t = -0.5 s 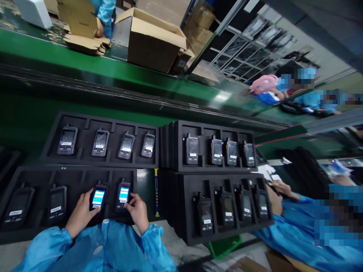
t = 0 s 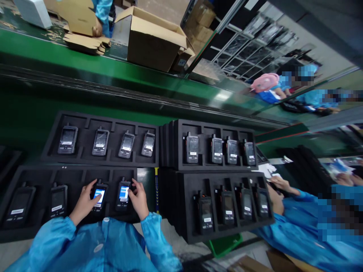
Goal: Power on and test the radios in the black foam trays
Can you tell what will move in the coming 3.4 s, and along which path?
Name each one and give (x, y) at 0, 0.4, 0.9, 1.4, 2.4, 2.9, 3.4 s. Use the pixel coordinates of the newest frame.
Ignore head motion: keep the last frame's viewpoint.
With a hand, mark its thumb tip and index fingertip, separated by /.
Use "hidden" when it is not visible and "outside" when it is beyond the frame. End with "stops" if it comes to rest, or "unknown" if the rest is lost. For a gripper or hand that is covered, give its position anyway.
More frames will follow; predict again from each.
right hand: (130, 192)/(131, 180) (128, 189)/(129, 182) (129, 196)/(130, 182) (130, 198)/(130, 182) (128, 206)/(129, 183) (128, 206)/(129, 183) (130, 188)/(129, 181)

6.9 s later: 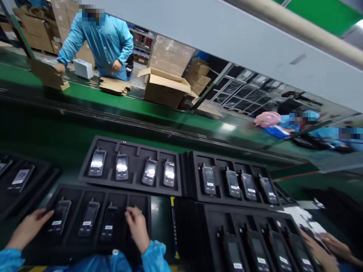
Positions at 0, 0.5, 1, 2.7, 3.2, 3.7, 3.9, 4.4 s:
black handheld radio: (89, 218) (85, 217) hidden (83, 215) (84, 214) (84, 214) (84, 213) (81, 217)
right hand: (129, 213)/(125, 210) (88, 225)/(88, 225) unknown

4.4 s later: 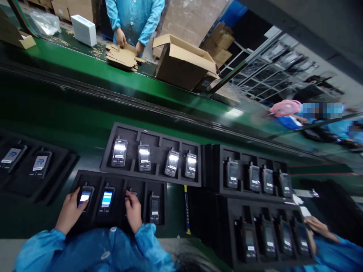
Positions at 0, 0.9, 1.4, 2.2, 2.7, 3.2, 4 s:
left hand: (85, 197)/(78, 188) (128, 211)/(121, 199) (128, 211)/(120, 198) (130, 211)/(120, 199) (132, 207)/(119, 194) (129, 197)/(118, 189) (127, 203)/(117, 192)
right hand: (129, 200)/(125, 191) (157, 218)/(157, 209) (158, 219)/(157, 209) (158, 220)/(156, 210) (159, 212)/(157, 203) (155, 203)/(155, 196) (157, 210)/(156, 197)

